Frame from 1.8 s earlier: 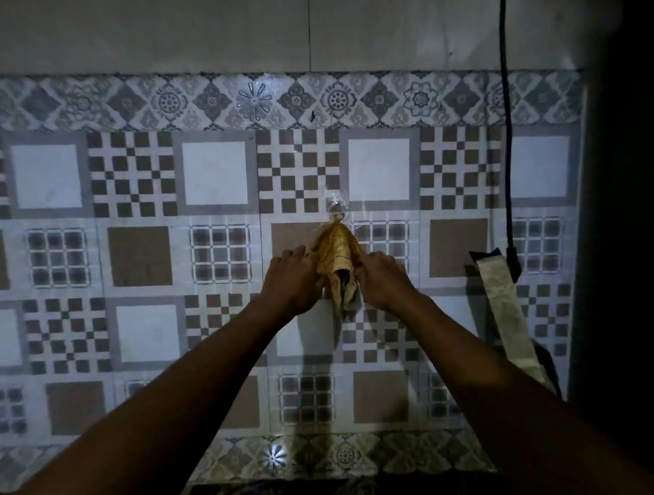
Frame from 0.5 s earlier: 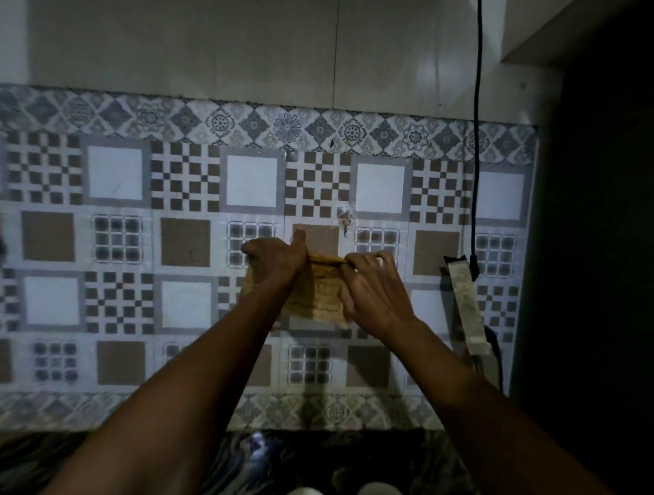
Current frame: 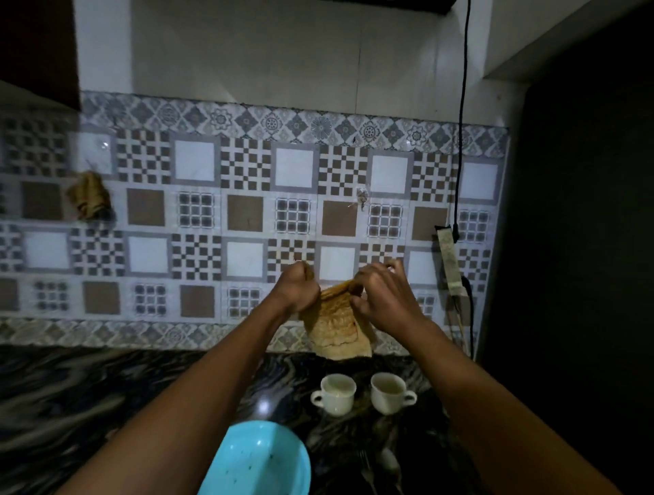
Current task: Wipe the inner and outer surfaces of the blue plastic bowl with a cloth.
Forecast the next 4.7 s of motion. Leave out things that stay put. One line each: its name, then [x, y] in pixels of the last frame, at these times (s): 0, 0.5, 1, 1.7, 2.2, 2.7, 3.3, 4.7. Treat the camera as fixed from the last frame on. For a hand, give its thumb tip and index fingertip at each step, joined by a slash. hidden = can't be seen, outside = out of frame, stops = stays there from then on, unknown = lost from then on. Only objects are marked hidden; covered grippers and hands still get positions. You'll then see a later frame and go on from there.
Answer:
yellow-orange cloth: [337, 320] [324, 364] [303, 404] outside outside [273, 436] [206, 473] outside
blue plastic bowl: [257, 470] [257, 470] [257, 470] [243, 477] [241, 475] [255, 457] [264, 407] [330, 395]
left hand: [306, 286]/[316, 286] [311, 325]/[337, 318] [298, 354]/[291, 325] outside outside [199, 483]/[197, 472] [181, 449]/[169, 442] [265, 439]/[246, 421]
right hand: [350, 289]/[347, 286] [331, 320]/[330, 318] [323, 365]/[320, 368] [273, 466]/[293, 457] [272, 460]/[288, 464] [266, 420]/[273, 425] outside/[202, 454] outside

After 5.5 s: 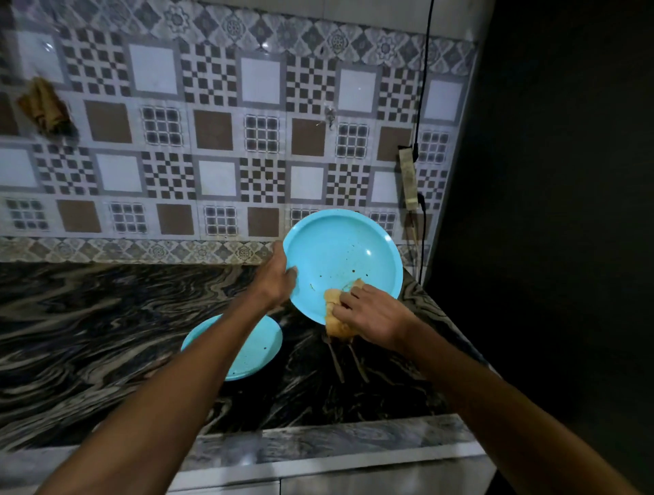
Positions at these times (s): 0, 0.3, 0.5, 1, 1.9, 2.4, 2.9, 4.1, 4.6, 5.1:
yellow-orange cloth: [338, 313] [350, 307] [364, 300] [364, 286] [364, 284] [359, 250] [377, 267] [375, 268] [397, 247] [338, 278]
blue plastic bowl: [342, 267] [362, 263] [372, 256] [379, 248] [367, 256] [385, 264] [374, 261] [335, 264] [340, 265] [333, 304]
left hand: [298, 268]/[284, 252] [317, 273]/[306, 248] [331, 262]/[315, 248] [342, 261]/[321, 245] [322, 245]/[322, 229] [340, 250]/[338, 234] [329, 251]/[333, 223] [299, 267]/[291, 258] [311, 289]/[303, 289] [321, 257]/[326, 261]
right hand: [355, 320]/[337, 305] [367, 318]/[353, 303] [383, 309]/[369, 298] [382, 295]/[372, 288] [361, 298]/[362, 294] [347, 272]/[354, 243] [373, 273]/[372, 268] [385, 250]/[372, 257] [377, 256]/[392, 251] [339, 288]/[337, 271]

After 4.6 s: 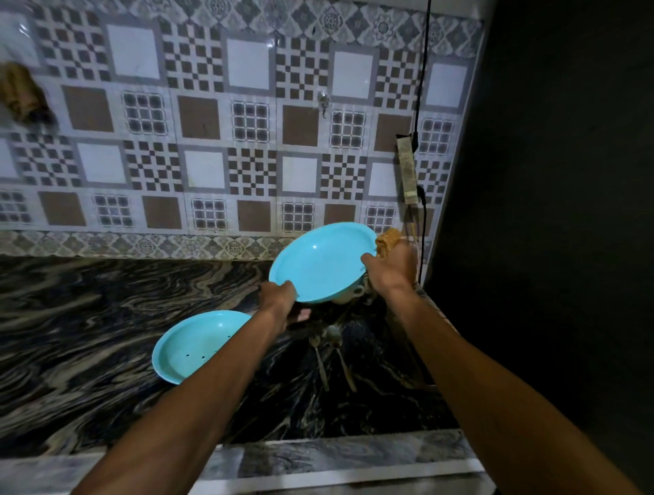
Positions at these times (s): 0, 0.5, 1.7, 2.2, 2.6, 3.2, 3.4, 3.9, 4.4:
yellow-orange cloth: [387, 243] [317, 278] [325, 249] [317, 288] [332, 261] [369, 276] [342, 300] [314, 277] [256, 284]
blue plastic bowl: [324, 262] [314, 308] [325, 314] [307, 288] [331, 323] [315, 289] [302, 286] [287, 275] [188, 269]
left hand: [293, 288]/[286, 289] [302, 254]/[307, 259] [303, 245]/[315, 264] [270, 243]/[283, 257] [302, 257]/[320, 271] [267, 245]/[283, 254] [263, 249]/[275, 268] [287, 265]/[278, 287] [226, 286]/[209, 293]
right hand: [365, 253]/[383, 248] [318, 289]/[316, 269] [319, 253]/[316, 234] [310, 302]/[319, 271] [326, 266]/[327, 248] [357, 277]/[353, 290] [332, 299]/[332, 303] [308, 226]/[317, 250] [245, 268]/[262, 264]

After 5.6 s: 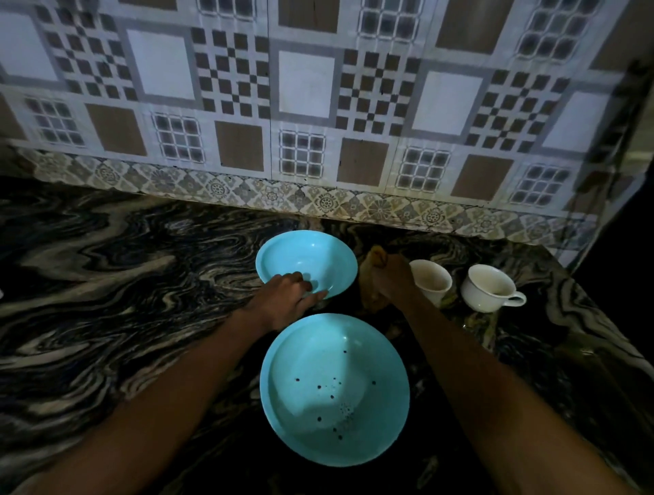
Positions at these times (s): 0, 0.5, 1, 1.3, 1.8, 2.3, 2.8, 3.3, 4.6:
yellow-orange cloth: [372, 280] [364, 332] [342, 399] [304, 405] [367, 432] [440, 452] [480, 465] [532, 459] outside
blue plastic bowl: [307, 264] [324, 299] stops
blue plastic bowl: [334, 389] [341, 391] [346, 394] [361, 377] [401, 381] [466, 358] [523, 377] [572, 355] outside
left hand: [322, 293]/[325, 288] [294, 361]/[270, 347] [285, 398]/[291, 395] [291, 366]/[293, 380] [331, 354]/[306, 357] [380, 374]/[348, 336] [421, 371]/[382, 347] [465, 359]/[412, 325] [564, 331]/[530, 280]
right hand: [373, 255]/[373, 275] [370, 311]/[368, 316] [331, 392]/[330, 396] [294, 455]/[291, 388] [401, 455]/[375, 408] [487, 456]/[448, 424] [513, 464]/[483, 439] [575, 444]/[543, 428] outside

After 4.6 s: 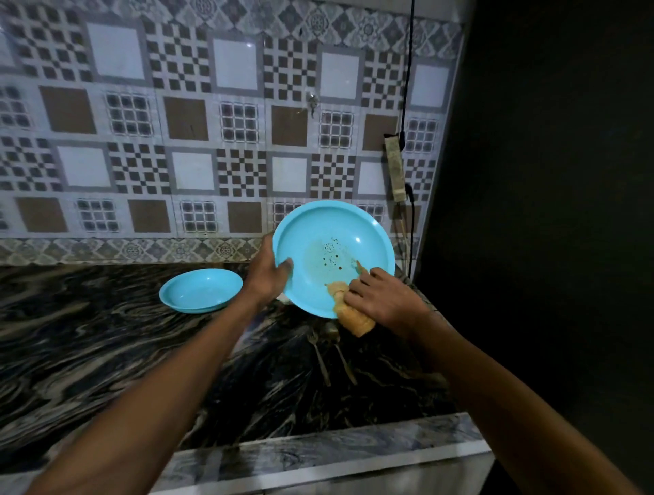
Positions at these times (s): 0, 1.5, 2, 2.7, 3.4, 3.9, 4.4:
yellow-orange cloth: [350, 310] [342, 280] [331, 267] [347, 306] [357, 273] [352, 276] [364, 266]
blue plastic bowl: [333, 258] [333, 272] [324, 287] [329, 275] [354, 297] [307, 278] [303, 277]
left hand: [290, 258]/[278, 240] [290, 252]/[293, 261] [282, 270]/[284, 260] [286, 256]/[283, 240] [314, 271]/[319, 268] [259, 268]/[258, 269] [262, 290]/[262, 290]
right hand: [360, 295]/[346, 289] [328, 278]/[341, 279] [317, 251]/[312, 269] [347, 293]/[348, 284] [358, 262]/[348, 269] [356, 262]/[346, 264] [348, 275]/[356, 266]

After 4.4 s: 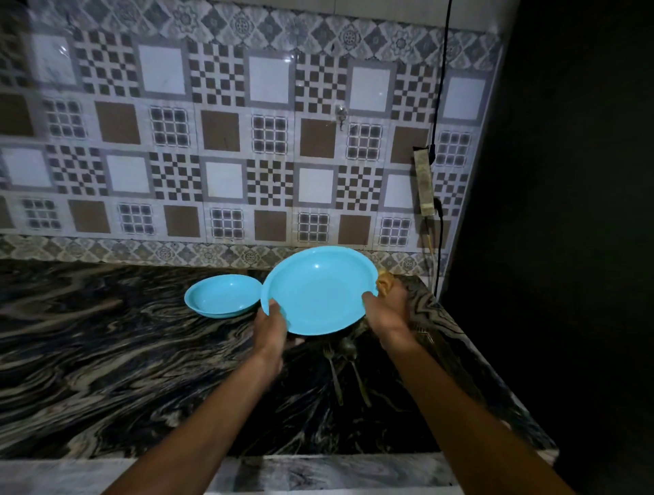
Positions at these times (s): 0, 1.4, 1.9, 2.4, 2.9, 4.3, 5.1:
yellow-orange cloth: [384, 283] [337, 277] [344, 283] [315, 286] [342, 267] [277, 281] [265, 311]
blue plastic bowl: [321, 290] [301, 326] [300, 315] [303, 284] [332, 317] [227, 262] [217, 283]
left hand: [279, 300]/[280, 300] [280, 272]/[291, 300] [258, 265]/[278, 277] [256, 256]/[269, 256] [299, 264]/[317, 270] [248, 269]/[237, 273] [204, 299]/[204, 305]
right hand: [366, 291]/[376, 282] [322, 273]/[317, 269] [341, 264]/[332, 270] [296, 307]/[294, 275] [336, 264]/[335, 251] [264, 255]/[283, 256] [252, 292]/[263, 290]

